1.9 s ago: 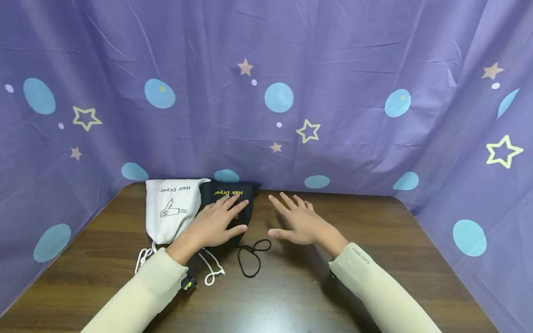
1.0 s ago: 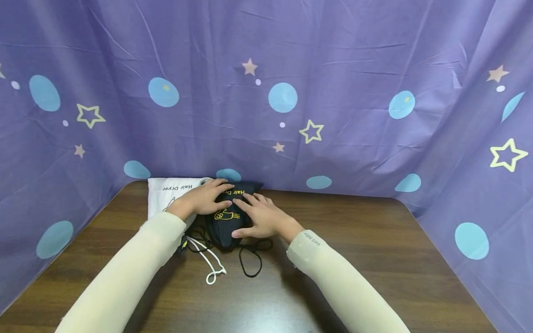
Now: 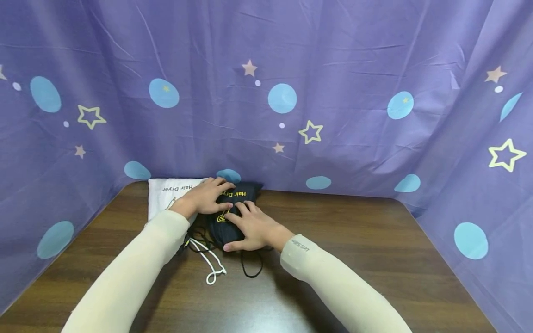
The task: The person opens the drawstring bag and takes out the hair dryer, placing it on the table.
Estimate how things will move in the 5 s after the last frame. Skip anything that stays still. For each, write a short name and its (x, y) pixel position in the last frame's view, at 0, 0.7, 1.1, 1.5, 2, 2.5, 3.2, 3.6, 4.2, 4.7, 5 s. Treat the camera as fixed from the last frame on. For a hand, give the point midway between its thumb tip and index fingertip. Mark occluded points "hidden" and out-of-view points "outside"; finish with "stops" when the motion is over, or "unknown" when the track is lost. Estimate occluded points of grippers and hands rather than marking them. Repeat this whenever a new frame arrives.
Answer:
black drawstring bag: (232, 215) (243, 217) (249, 219) (257, 220) (268, 221) (278, 224) (288, 227) (289, 228) (289, 227) (289, 224) (289, 218)
left hand: (228, 195) (237, 199) (244, 201) (251, 202) (263, 204) (274, 205) unknown
right hand: (218, 231) (234, 235) (242, 237) (250, 238) (263, 240) (274, 242) (286, 246) (287, 248) (288, 250) (290, 240) (289, 231)

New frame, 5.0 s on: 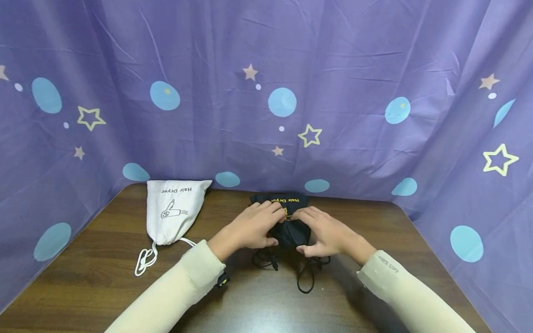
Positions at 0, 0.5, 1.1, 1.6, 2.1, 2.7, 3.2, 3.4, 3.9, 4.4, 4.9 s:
black drawstring bag: (288, 220) (289, 213) (290, 206) (291, 205) (290, 205) (290, 202) stops
left hand: (274, 234) (278, 226) (276, 214) (276, 208) (275, 207) (280, 203) (281, 201) (279, 201) (277, 200) (277, 202) (272, 197)
right hand: (289, 233) (286, 216) (286, 206) (288, 205) (288, 207) (289, 200) (289, 199) (289, 199) (289, 198) (289, 200) (293, 195)

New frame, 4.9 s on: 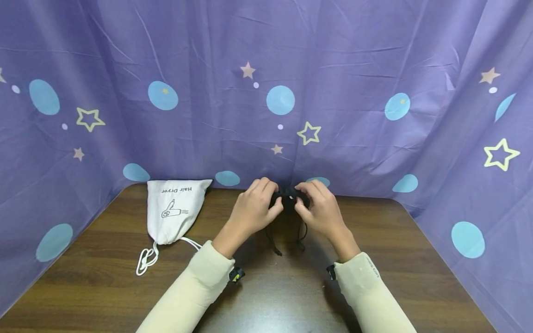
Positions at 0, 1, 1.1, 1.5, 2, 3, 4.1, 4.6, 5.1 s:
left hand: (271, 196) (267, 192) (268, 192) (268, 193) (265, 196) (261, 195) (258, 196) (255, 195) (253, 199)
right hand: (292, 193) (295, 191) (294, 190) (293, 191) (295, 192) (298, 193) (305, 194) (308, 195) (307, 199)

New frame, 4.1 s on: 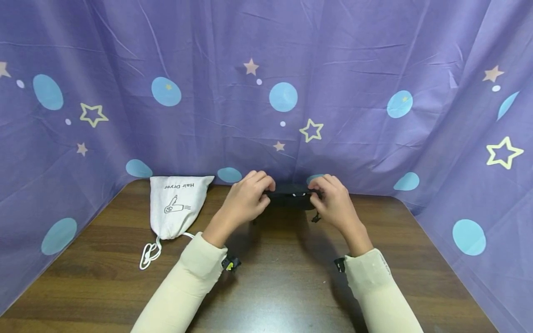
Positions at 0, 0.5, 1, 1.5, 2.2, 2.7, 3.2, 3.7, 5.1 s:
black drawstring bag: (290, 197) (289, 197) (287, 198) (287, 198) (288, 200) (286, 206) (285, 211) (286, 211) (284, 207)
white hair dryer with black cord: hidden hidden hidden hidden hidden hidden (300, 242) (300, 242) (292, 231)
left hand: (261, 192) (257, 191) (255, 195) (254, 197) (256, 204) (264, 220) (269, 233) (277, 237) (274, 225)
right hand: (307, 191) (310, 191) (309, 195) (311, 196) (310, 202) (315, 215) (317, 227) (321, 231) (289, 229)

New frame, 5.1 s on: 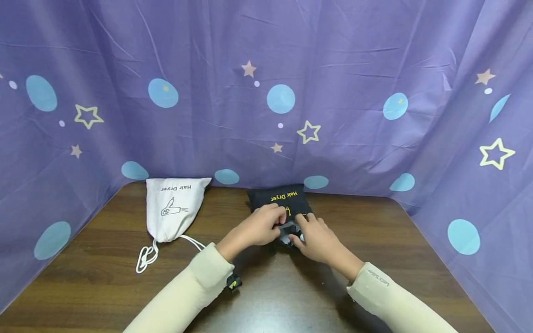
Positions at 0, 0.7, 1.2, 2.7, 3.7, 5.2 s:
black drawstring bag: (282, 208) (282, 209) (283, 209) (289, 219) (288, 218) (284, 220)
white hair dryer with black cord: (291, 232) (289, 233) (289, 233) (300, 238) (304, 236) (304, 230)
left hand: (272, 226) (272, 227) (274, 230) (261, 217) (254, 206) (243, 206)
right hand: (287, 231) (289, 232) (287, 235) (304, 238) (308, 229) (313, 224)

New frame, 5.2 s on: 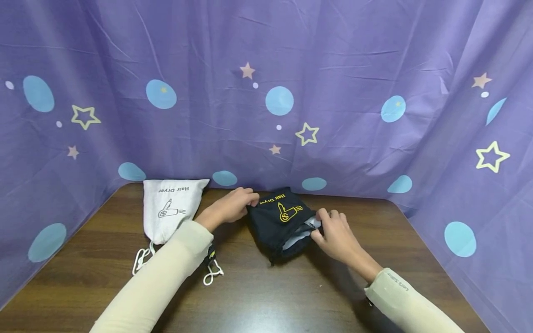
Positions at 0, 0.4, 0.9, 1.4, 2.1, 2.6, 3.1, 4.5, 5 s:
black drawstring bag: (281, 222) (281, 222) (284, 223) (282, 221) (285, 224) (279, 221) (282, 224) (274, 230) (267, 229)
white hair dryer with black cord: (302, 232) (309, 232) (312, 230) (315, 228) (320, 227) (315, 228) (318, 226) (314, 224) (306, 222)
left hand: (241, 208) (238, 209) (252, 216) (245, 211) (247, 219) (239, 216) (247, 216) (270, 201) (261, 201)
right hand: (311, 226) (317, 228) (318, 227) (325, 230) (321, 229) (324, 230) (323, 228) stops

